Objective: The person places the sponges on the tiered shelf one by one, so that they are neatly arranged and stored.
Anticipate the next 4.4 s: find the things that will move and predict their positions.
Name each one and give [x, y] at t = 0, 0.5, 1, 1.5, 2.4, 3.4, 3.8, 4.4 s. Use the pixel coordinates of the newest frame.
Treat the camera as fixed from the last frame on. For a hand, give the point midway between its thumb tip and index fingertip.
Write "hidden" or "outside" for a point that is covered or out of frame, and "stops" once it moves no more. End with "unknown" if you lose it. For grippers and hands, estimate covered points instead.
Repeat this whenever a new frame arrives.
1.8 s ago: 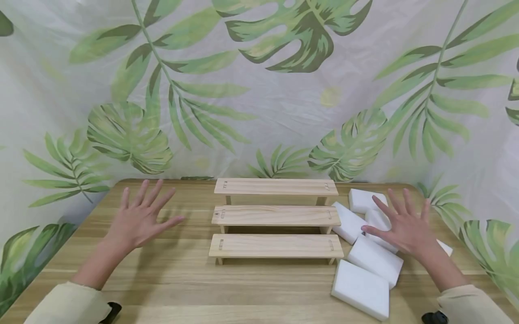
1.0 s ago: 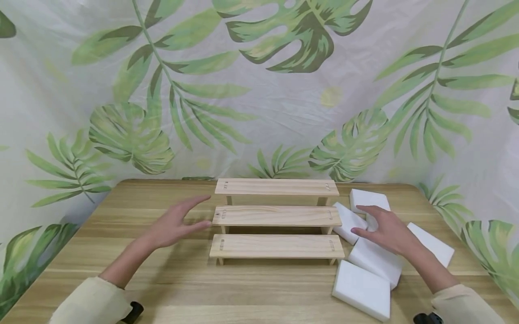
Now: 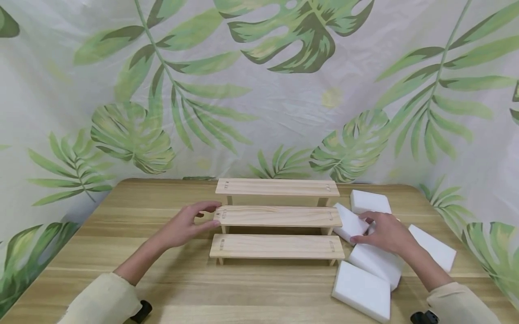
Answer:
white rectangular sponge: [349, 223] [352, 212] [355, 205] [359, 200] [364, 177] [330, 181] [319, 181] [308, 182]
right hand: [344, 228] [347, 218] [352, 210] [357, 206] [363, 184] [332, 186] [320, 186] [310, 185]

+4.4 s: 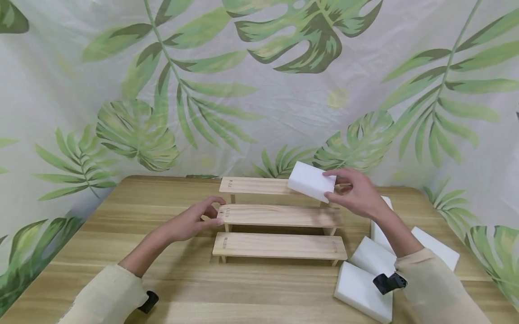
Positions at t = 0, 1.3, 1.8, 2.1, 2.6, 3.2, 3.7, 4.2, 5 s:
white rectangular sponge: [312, 182] [291, 177] [277, 177] [270, 177] [263, 177] [259, 177] stops
right hand: [314, 185] [294, 179] [280, 178] [272, 177] [265, 176] [261, 178] [261, 177] [260, 177] [269, 174]

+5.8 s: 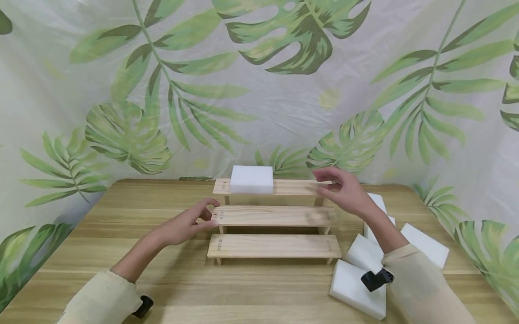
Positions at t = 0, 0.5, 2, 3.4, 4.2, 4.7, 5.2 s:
white rectangular sponge: [375, 202] [375, 202] [375, 202] [355, 197] [361, 193] [365, 186] [359, 184]
right hand: [305, 180] [328, 188] [364, 196] [355, 198] [361, 191] [363, 186] [358, 185]

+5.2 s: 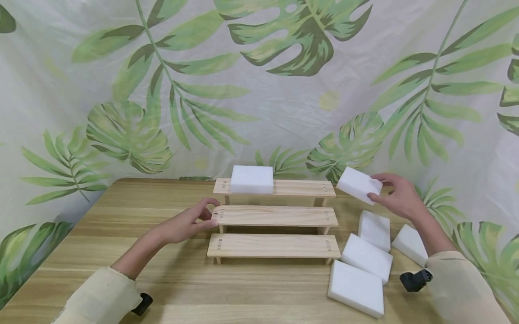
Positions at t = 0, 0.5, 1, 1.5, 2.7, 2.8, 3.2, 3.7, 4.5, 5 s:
white rectangular sponge: [359, 185] [356, 178] [348, 175] [338, 179] [322, 178] [322, 178] [316, 178] [313, 179] [306, 181] [302, 181]
right hand: [358, 185] [355, 179] [347, 178] [338, 182] [322, 181] [321, 181] [316, 181] [314, 181] [305, 182] [300, 183]

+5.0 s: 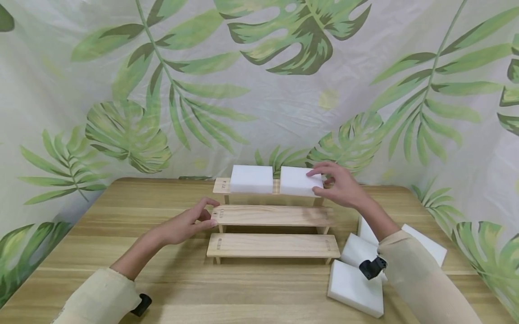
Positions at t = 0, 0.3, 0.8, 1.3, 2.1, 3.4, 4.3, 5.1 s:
white rectangular sponge: [367, 232] [367, 232] [367, 232] [367, 232] [367, 232] [367, 232] [374, 226] [367, 222]
right hand: [300, 182] [299, 181] [299, 180] [298, 181] [306, 182] [351, 205] [356, 219] [353, 217]

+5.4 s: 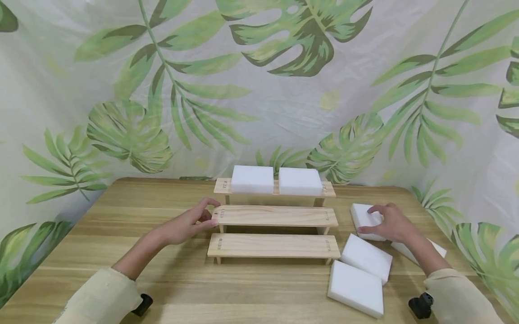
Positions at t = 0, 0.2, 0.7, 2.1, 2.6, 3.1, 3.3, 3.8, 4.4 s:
white rectangular sponge: [368, 221] [366, 221] [366, 217] [372, 203] [374, 210] [368, 218] [363, 221] [344, 225] [326, 226]
right hand: [353, 221] [353, 221] [358, 216] [367, 203] [370, 207] [364, 214] [359, 218] [341, 223] [324, 223]

